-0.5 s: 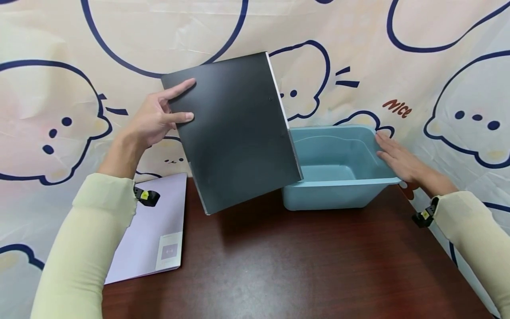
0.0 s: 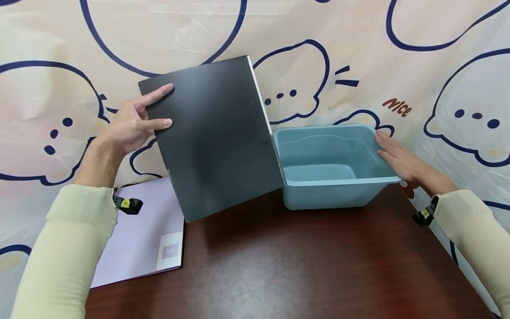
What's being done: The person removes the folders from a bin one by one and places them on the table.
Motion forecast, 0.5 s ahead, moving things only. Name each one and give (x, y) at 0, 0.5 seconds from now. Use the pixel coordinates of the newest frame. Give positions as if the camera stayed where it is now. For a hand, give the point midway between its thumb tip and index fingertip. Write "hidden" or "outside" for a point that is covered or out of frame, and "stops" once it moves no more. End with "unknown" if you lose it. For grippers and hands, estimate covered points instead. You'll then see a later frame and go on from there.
black folder: (214, 136) (204, 152)
left hand: (168, 105) (158, 118)

